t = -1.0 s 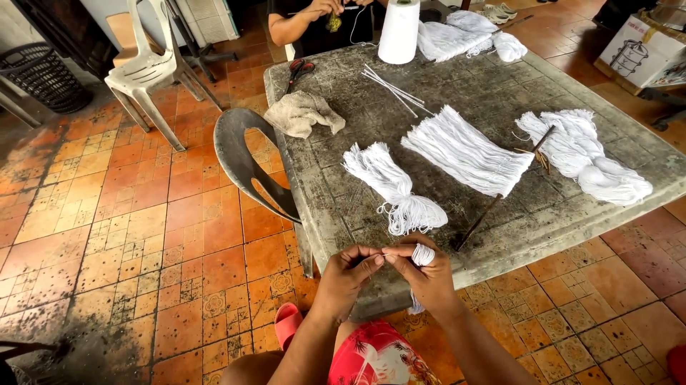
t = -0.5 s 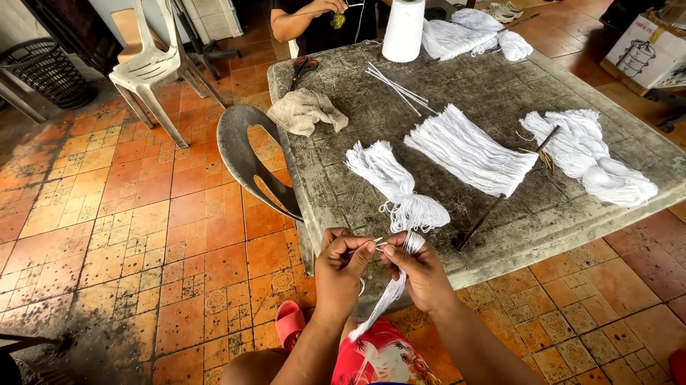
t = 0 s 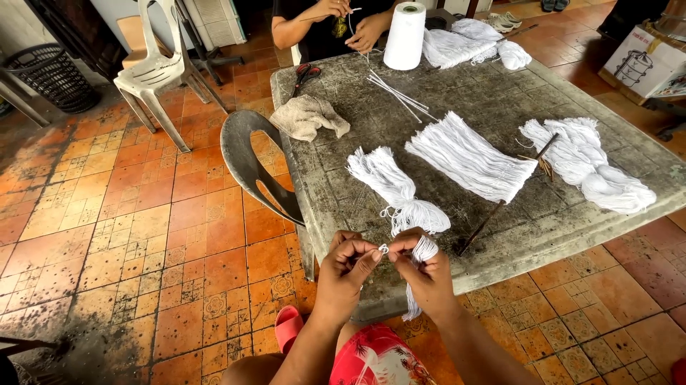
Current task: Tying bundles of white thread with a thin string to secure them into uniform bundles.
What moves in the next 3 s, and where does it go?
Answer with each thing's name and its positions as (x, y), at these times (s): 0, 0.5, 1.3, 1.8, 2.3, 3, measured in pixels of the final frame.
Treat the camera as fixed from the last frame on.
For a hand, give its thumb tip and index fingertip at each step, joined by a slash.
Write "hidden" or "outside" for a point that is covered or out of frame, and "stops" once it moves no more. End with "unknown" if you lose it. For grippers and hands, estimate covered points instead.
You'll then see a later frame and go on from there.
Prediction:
small looped white thread bundle: (416, 274) (403, 284) (449, 233) (443, 253) (417, 252) (432, 244)
thin white string: hidden hidden hidden hidden (350, 217) (360, 245)
left hand: (378, 252)/(379, 255) (389, 252)/(392, 251) (379, 202)/(380, 205) (229, 180)/(237, 188) (325, 217)/(326, 218) (334, 257)/(332, 258)
right hand: (393, 253)/(390, 249) (393, 281)/(387, 272) (420, 192)/(415, 192) (389, 213)/(384, 209) (422, 220)/(418, 221) (467, 201)/(458, 205)

